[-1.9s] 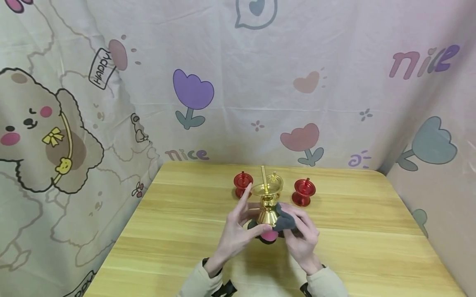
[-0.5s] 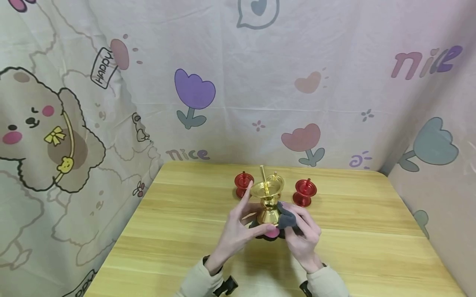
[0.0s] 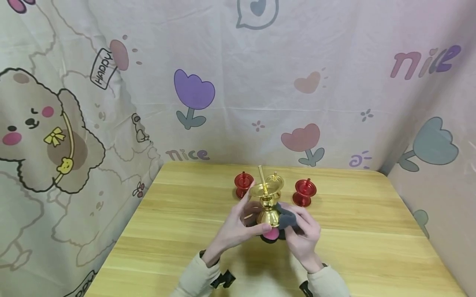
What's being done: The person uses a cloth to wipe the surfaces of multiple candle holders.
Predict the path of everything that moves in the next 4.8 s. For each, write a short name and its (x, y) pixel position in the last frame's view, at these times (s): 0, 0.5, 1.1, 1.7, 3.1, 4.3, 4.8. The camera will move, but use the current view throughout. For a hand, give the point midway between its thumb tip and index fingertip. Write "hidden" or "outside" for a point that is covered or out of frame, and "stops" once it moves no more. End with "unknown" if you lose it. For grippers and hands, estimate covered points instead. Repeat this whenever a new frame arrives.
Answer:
gold candle holder: (268, 202) (264, 204) (266, 206) (268, 203) (235, 191) (218, 192) (214, 192)
left hand: (259, 204) (261, 207) (260, 208) (259, 206) (225, 197) (210, 196) (206, 197)

